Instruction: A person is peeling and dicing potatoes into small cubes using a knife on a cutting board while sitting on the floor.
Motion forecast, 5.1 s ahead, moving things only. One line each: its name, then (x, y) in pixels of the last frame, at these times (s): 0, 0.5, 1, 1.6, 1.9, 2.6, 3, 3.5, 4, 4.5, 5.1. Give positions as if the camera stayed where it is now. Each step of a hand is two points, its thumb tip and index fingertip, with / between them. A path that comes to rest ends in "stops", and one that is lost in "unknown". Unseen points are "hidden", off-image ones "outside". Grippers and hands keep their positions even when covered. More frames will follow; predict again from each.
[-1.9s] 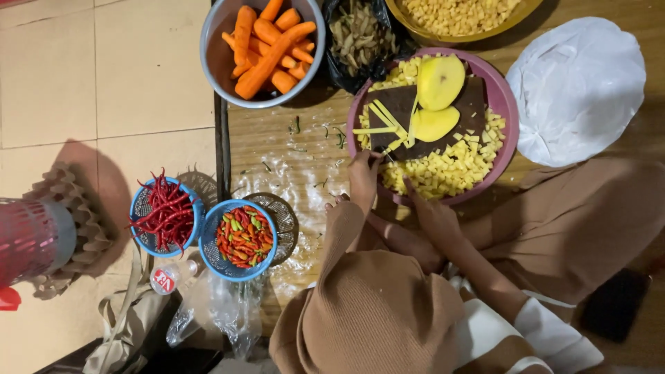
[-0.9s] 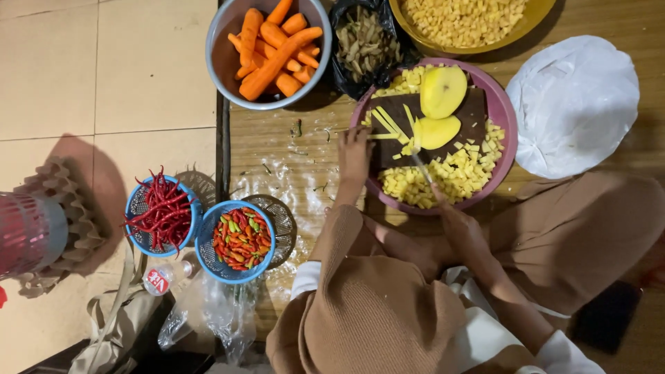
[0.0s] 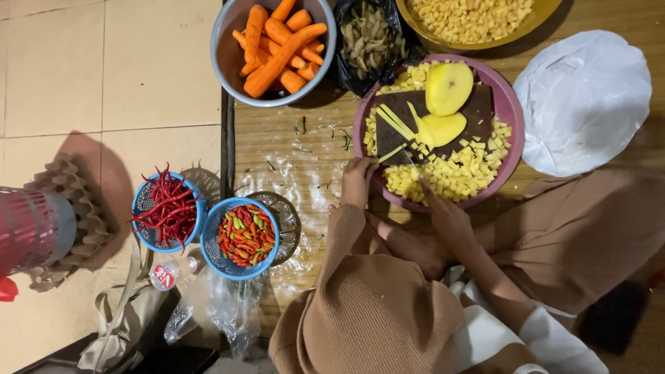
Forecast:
kitchen knife: (417, 171) (408, 169) (413, 171) (407, 170) (404, 174) (456, 169) (445, 173) (416, 180) (417, 171) (410, 171) (398, 172)
bunch of potato strips: (395, 121) (395, 121) (395, 121) (395, 121) (395, 121) (393, 117) (396, 129) (376, 154) (389, 160) stops
left hand: (377, 166)/(377, 162) (380, 162)/(379, 160) (380, 167)/(378, 161) (383, 163)/(384, 162) (381, 164)/(383, 163) (411, 144)/(408, 137) (376, 131)/(378, 119) (367, 173)/(360, 161) (379, 176)/(373, 166) stops
right hand: (436, 204)/(421, 180) (429, 207)/(414, 179) (433, 209)/(419, 182) (428, 209)/(413, 181) (423, 208)/(409, 181) (460, 200)/(458, 171) (453, 209)/(448, 186) (424, 219)/(423, 177) (437, 205)/(421, 181) (433, 207)/(417, 180) (407, 208)/(402, 180)

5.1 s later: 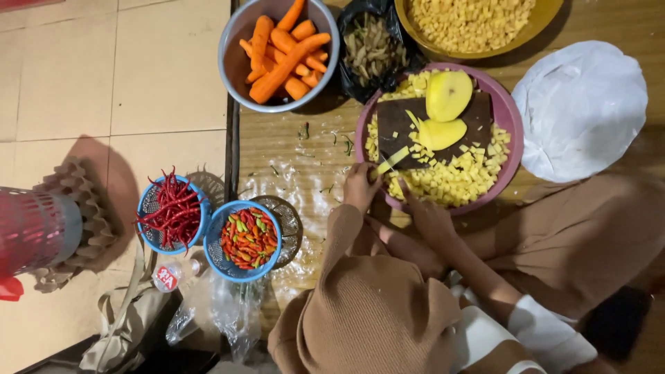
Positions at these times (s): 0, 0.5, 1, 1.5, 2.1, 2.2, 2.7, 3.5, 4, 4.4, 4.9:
kitchen knife: (397, 175) (403, 172) (399, 164) (392, 170) (391, 171) (391, 169) (453, 164) (420, 158) (419, 168) stops
thin tapered potato strip: (414, 121) (414, 121) (414, 121) (414, 121) (414, 121) (414, 121) (418, 113) (385, 158) (394, 159) stops
left hand: (380, 178)/(373, 168) (387, 174)/(380, 166) (384, 171)/(377, 165) (388, 174)/(382, 170) (383, 174)/(381, 172) (387, 177)/(384, 174) (409, 115)/(421, 102) (366, 173)/(363, 173) (376, 169)/(377, 168) stops
right hand: (406, 210)/(401, 183) (424, 201)/(406, 178) (419, 194)/(401, 171) (397, 207)/(395, 175) (400, 201)/(394, 176) (404, 210)/(400, 183) (460, 199)/(458, 172) (429, 183)/(422, 158) (435, 201)/(421, 178) (433, 199)/(418, 175) (431, 200)/(415, 177)

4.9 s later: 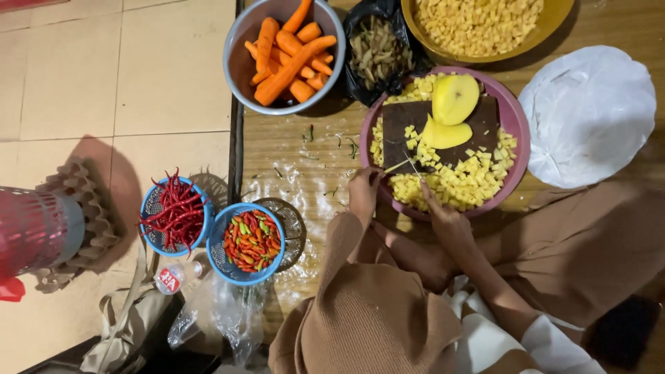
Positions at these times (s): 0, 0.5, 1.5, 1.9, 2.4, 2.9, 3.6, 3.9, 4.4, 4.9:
kitchen knife: (419, 175) (415, 176) (406, 186) (427, 179) (465, 173) (420, 191) (428, 178) (420, 179) (410, 180) (404, 185)
thin potato sliver: (427, 130) (427, 130) (427, 130) (427, 130) (429, 127) (386, 146) (393, 160) stops
left hand: (382, 174)/(382, 173) (387, 172)/(387, 172) (385, 172)/(385, 170) (400, 171)/(398, 168) (427, 129)/(430, 133) (376, 168)/(377, 161) (379, 177)/(382, 169) (378, 179)/(377, 170) (376, 178)/(376, 169) (376, 176)/(371, 165)
right hand: (435, 208)/(419, 185) (436, 211)/(418, 186) (427, 217)/(410, 190) (447, 212)/(426, 193) (469, 211)/(469, 184) (434, 226)/(425, 202) (439, 209)/(431, 185) (435, 210)/(422, 187) (433, 211)/(415, 190) (425, 217)/(409, 184)

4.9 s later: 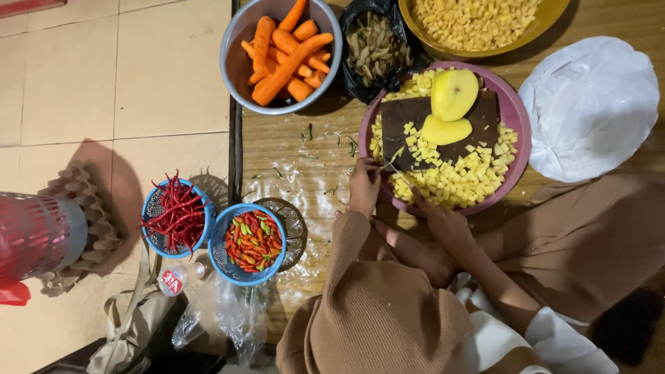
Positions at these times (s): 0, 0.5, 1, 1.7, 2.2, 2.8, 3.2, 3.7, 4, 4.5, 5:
kitchen knife: (406, 181) (402, 184) (396, 179) (496, 170) (490, 169) (497, 167) (482, 166) (436, 160) (429, 155) (430, 150) (436, 155)
smaller thick potato slice: (447, 130) (447, 130) (447, 130) (447, 130) (447, 130) (454, 124) (407, 125) (387, 147) (400, 142) (415, 139) (415, 140)
handful of diced potato: (420, 145) (420, 145) (420, 145) (431, 151) (437, 167) hidden hidden hidden hidden hidden hidden
left hand: (377, 172)/(372, 161) (378, 168)/(373, 162) (375, 168)/(370, 166) (426, 145)/(421, 128) (438, 181)/(443, 169) (431, 140)/(441, 121) (395, 138)/(393, 131) (383, 163)/(366, 138) (395, 155)/(393, 136) (400, 149)/(407, 134) (394, 156)/(411, 133)
right hand: (428, 213)/(411, 180) (418, 215)/(403, 183) (410, 217)/(404, 191) (500, 209)/(497, 187) (497, 207)/(496, 180) (502, 202)/(502, 176) (488, 200)/(487, 174) (443, 185)/(439, 161) (440, 189)/(433, 163) (443, 187)/(435, 157) (446, 188)/(436, 162)

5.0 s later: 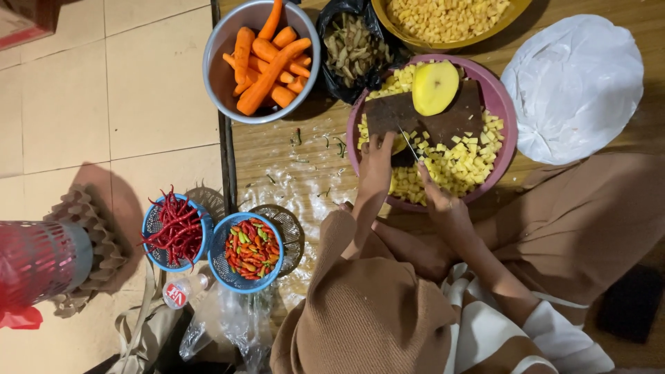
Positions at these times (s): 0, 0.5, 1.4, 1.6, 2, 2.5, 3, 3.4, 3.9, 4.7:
kitchen knife: (417, 158) (418, 158) (414, 152) (409, 154) (408, 158) (405, 158) (409, 164) (411, 169) (405, 158) (402, 160)
left hand: (380, 161)/(393, 137) (383, 154)/(388, 138) (389, 153)/(385, 140) (394, 151)/(386, 142) (396, 153)/(387, 141) (390, 148)/(385, 141) (388, 139)/(384, 139) (387, 156)/(380, 147) (394, 160)/(384, 151) (386, 156)/(378, 150)
right hand: (431, 189)/(417, 165) (429, 193)/(419, 166) (431, 190)/(415, 165) (424, 188)/(414, 160) (420, 188)/(406, 161) (427, 191)/(405, 171) (436, 194)/(409, 173) (424, 199)/(412, 173) (418, 191)/(413, 161) (428, 194)/(407, 167)

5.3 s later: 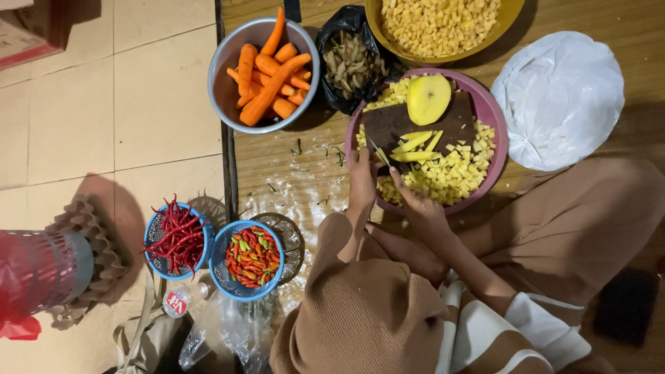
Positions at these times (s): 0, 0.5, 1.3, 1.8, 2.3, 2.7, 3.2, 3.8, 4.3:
kitchen knife: (389, 164) (391, 168) (400, 166) (393, 162) (394, 157) (398, 161) (393, 158) (401, 171) (394, 173)
left hand: (370, 151)/(371, 160) (369, 144)/(364, 153) (376, 166)/(374, 161) (379, 160)/(377, 155) (374, 160)/(371, 159) (376, 156)/(375, 154) (383, 161)/(384, 159) (382, 157)/(381, 154) (368, 146)/(365, 139)
right hand: (416, 191)/(380, 170) (407, 198)/(390, 170) (415, 190)/(405, 168) (408, 186)/(398, 162) (408, 182)/(399, 160) (412, 189)/(403, 164) (405, 189)/(401, 158) (416, 196)/(403, 174) (401, 214)/(399, 180)

